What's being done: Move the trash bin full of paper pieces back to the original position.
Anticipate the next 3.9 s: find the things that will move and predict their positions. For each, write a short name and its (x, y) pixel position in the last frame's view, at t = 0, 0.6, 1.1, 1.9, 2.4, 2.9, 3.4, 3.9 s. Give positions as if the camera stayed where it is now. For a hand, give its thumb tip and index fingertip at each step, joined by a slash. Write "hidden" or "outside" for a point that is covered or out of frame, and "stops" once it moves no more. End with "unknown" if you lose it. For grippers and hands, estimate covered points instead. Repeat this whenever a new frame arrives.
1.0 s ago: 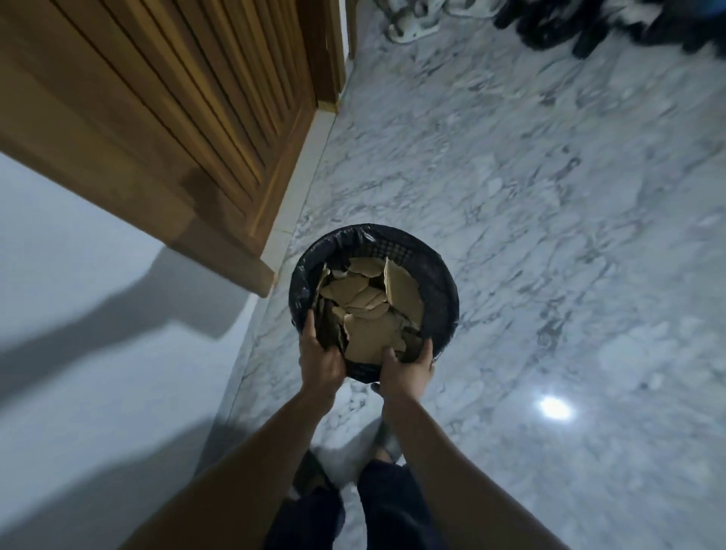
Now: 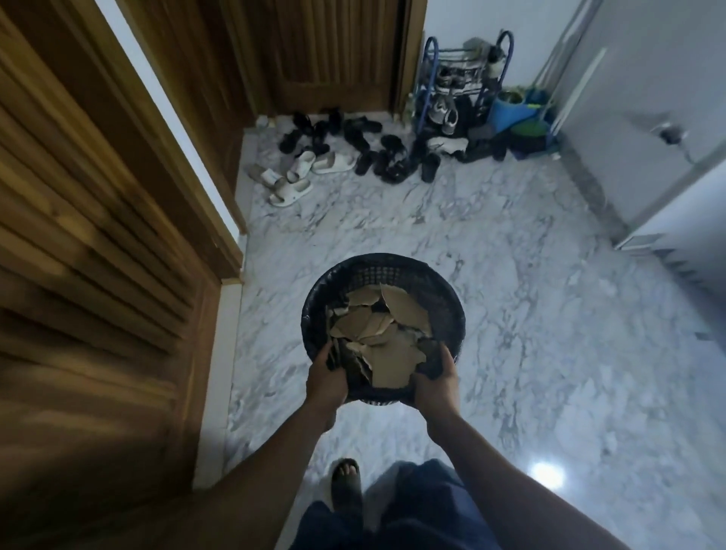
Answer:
black trash bin filled with cardboard pieces: (383, 328) (471, 183) (517, 127) (605, 71) (602, 125) (599, 172) (591, 181) (579, 187)
left hand: (345, 366)/(333, 337) (443, 204)/(429, 187) (494, 138)/(480, 125) (580, 71)/(579, 60) (580, 115)/(581, 110) (571, 166)/(578, 154) (561, 174)/(567, 160) (551, 178)/(556, 165)
right hand: (419, 380)/(426, 337) (486, 225)/(496, 208) (527, 155)/(543, 145) (612, 90)/(629, 93) (594, 138)/(607, 147) (584, 183)/(597, 193) (570, 190)/(596, 199) (561, 192)/(584, 200)

